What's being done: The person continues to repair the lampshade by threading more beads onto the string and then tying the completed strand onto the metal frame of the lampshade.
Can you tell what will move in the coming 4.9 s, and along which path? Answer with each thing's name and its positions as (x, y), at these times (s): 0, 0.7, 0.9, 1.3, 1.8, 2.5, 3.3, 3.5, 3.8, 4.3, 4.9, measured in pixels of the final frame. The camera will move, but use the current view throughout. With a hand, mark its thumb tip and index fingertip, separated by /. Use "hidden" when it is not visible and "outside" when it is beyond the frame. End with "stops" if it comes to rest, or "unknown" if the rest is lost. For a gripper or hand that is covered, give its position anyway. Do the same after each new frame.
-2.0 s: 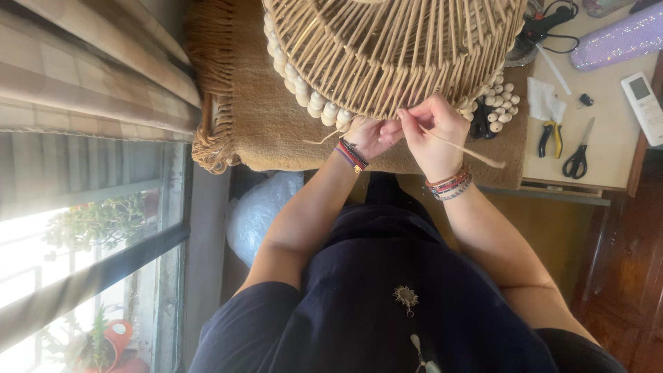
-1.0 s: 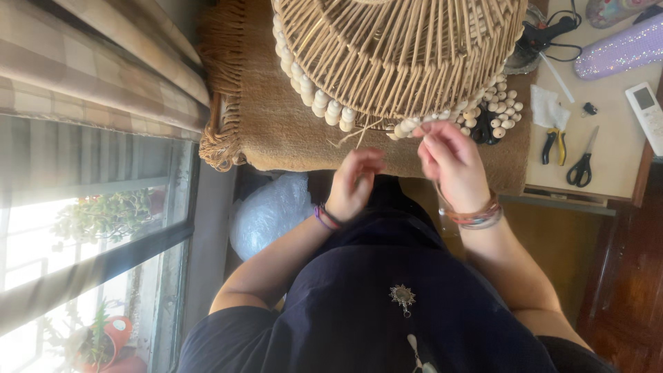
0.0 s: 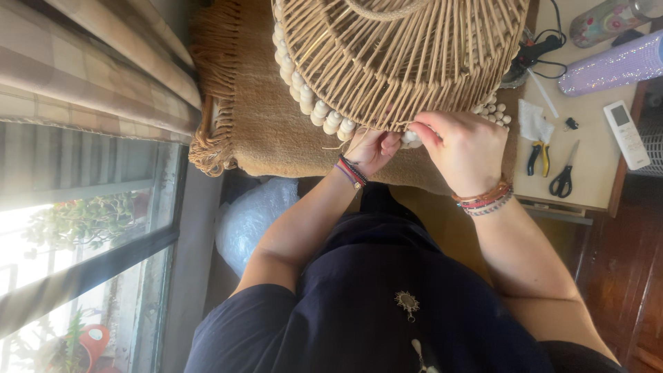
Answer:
piece of jute string: (406, 124) hidden hidden hidden (425, 192) (387, 140) (397, 150) (407, 153) (385, 160) (381, 151) (387, 143)
left hand: (388, 121)/(392, 117) (387, 115)/(402, 110) (388, 118)/(400, 112) (388, 117)/(400, 109) (387, 122)/(402, 112) (379, 149)/(373, 145) (385, 147)/(388, 141) (383, 140)/(387, 140) (389, 137)/(398, 133) (392, 162)/(389, 164) (406, 145)/(406, 136)
right hand: (414, 121)/(422, 124) (405, 110)/(406, 114) (418, 126)/(402, 108) (410, 129)/(404, 119) (403, 113)/(408, 118) (431, 142)/(426, 142) (393, 162)/(400, 160) (423, 180)/(413, 179) (383, 206)/(379, 163) (393, 167)/(390, 155) (391, 176)/(388, 165)

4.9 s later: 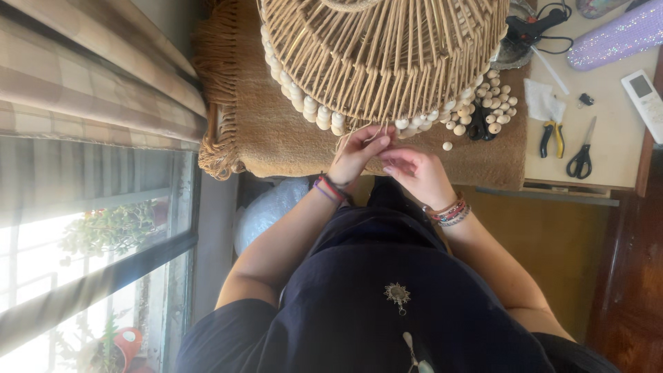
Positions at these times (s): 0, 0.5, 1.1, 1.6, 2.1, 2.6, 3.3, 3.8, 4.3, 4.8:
woven rope lampshade with wooden beads: (383, 57) (381, 53) (382, 46) (382, 57) (382, 57) (380, 47) (362, 9) (360, 6) stops
piece of jute string: (377, 135) (388, 155) (385, 140) (398, 125) (472, 135) (443, 112) (407, 83) (428, 23) hidden hidden
left hand: (395, 135)/(396, 126) (381, 123)/(379, 126) (391, 121)/(385, 124) (365, 154)/(367, 141) (363, 164)/(365, 145) (364, 117)/(370, 105) (348, 44)/(355, 47) (358, 16)/(398, 13) (360, 11)/(398, 11) (347, 66)/(359, 54)
right hand: (383, 168)/(379, 156) (414, 138)/(410, 135) (391, 122)/(403, 124) (394, 120)/(398, 120) (461, 141)/(466, 133) (453, 193)/(436, 196) (404, 95)/(442, 59) (430, 93)/(445, 50) (429, 112)/(433, 84) (408, 116)/(397, 97)

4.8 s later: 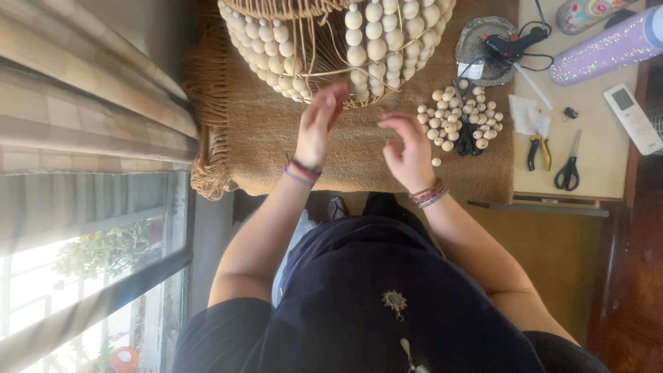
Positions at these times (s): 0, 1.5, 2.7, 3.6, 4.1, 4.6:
woven rope lampshade with wooden beads: (338, 36) (374, 33) (385, 38) (381, 23) (381, 32) (386, 37)
piece of jute string: hidden (475, 59) hidden outside hidden hidden
left hand: (329, 94)/(340, 81) (281, 114)/(256, 72) (349, 130)/(343, 100) (388, 174)/(403, 150) (390, 175)/(407, 149) (387, 177)/(403, 160)
right hand: (391, 138)/(379, 121) (449, 79)/(439, 53) (332, 37)/outside (396, 26)/outside (381, 33)/outside (380, 37)/(391, 4)

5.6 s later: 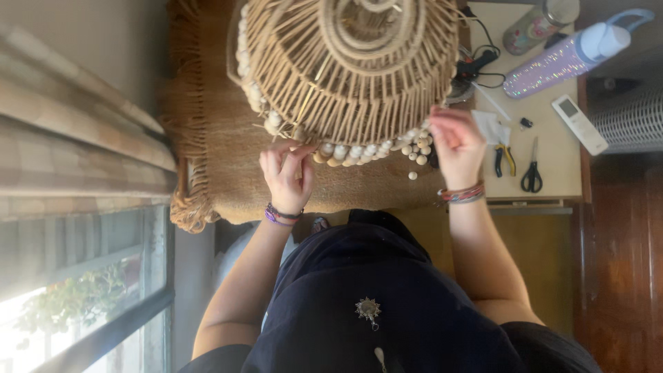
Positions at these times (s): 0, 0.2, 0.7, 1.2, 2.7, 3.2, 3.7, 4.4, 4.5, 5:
woven rope lampshade with wooden beads: (350, 64) (345, 69) (343, 75) (343, 75) (357, 61) (333, 76) (353, 71) (384, 75) (383, 75) (398, 68)
left hand: (305, 156)/(314, 146) (329, 144)/(325, 127) (313, 175)/(327, 168) (380, 197)/(394, 197) (423, 162)/(398, 124) (340, 165)/(328, 153) (337, 148)/(291, 134) (354, 158)/(316, 145) (360, 168)/(328, 154) (410, 167)/(401, 148)
right hand: (432, 122)/(430, 117) (418, 149)/(416, 145) (403, 161)/(404, 151) (395, 143)/(395, 143) (422, 172)/(423, 181) (427, 159)/(425, 164) (411, 173)/(410, 176) (391, 187)/(395, 185) (400, 187)/(402, 185) (421, 172)/(422, 172)

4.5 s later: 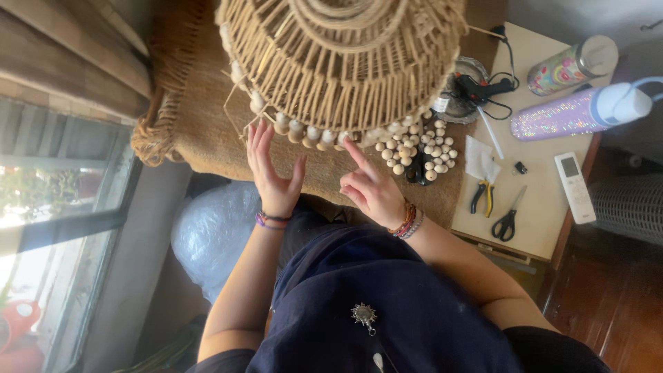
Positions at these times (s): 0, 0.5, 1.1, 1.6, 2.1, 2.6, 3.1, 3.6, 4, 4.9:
woven rope lampshade with wooden beads: (340, 58) (358, 55) (366, 60) (354, 69) (354, 69) (354, 69) (347, 69) stops
piece of jute string: hidden hidden (407, 166) (420, 136) (396, 114) (369, 146) (413, 178) (420, 152) (401, 159) (394, 212)
left hand: (306, 154)/(273, 127) (354, 168)/(348, 145) (352, 171)/(351, 151) (364, 181)/(377, 174) (368, 183)/(375, 181) (341, 162)/(348, 156) (358, 143)/(365, 135) (362, 137)/(364, 142) (358, 136)/(362, 139) (394, 188)/(396, 176)
right hand: (341, 187)/(345, 185) (372, 178)/(374, 179) (391, 170)/(391, 177) (419, 176)/(418, 176) (402, 174)/(401, 168) (370, 156)/(369, 157) (374, 140)/(368, 134) (378, 127)/(374, 124) (367, 131)/(362, 125) (371, 152)/(365, 148)

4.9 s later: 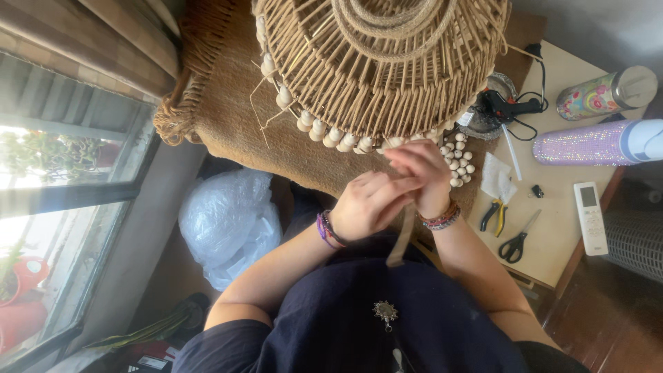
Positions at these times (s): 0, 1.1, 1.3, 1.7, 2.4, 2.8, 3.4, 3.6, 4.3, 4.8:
piece of jute string: (406, 223) (395, 113) (375, 146) (370, 154) (378, 156) (384, 160) (394, 182) (413, 183) (373, 153) (357, 173)
left hand: (411, 199)/(415, 187) (374, 151)/(372, 154) (360, 150)/(361, 160) (361, 168)/(369, 171) (379, 186)/(380, 182) (363, 163)/(377, 163) (372, 162)/(371, 156) (371, 154)/(370, 149) (365, 156)/(366, 156) (367, 196)/(365, 221)
right hand: (392, 158)/(386, 153) (410, 145)/(401, 140) (389, 164)/(381, 145) (374, 172)/(380, 142) (379, 169)/(382, 147) (394, 133)/(377, 126) (380, 135)/(376, 129) (382, 145)/(374, 132) (403, 146)/(396, 134) (372, 188)/(356, 175)

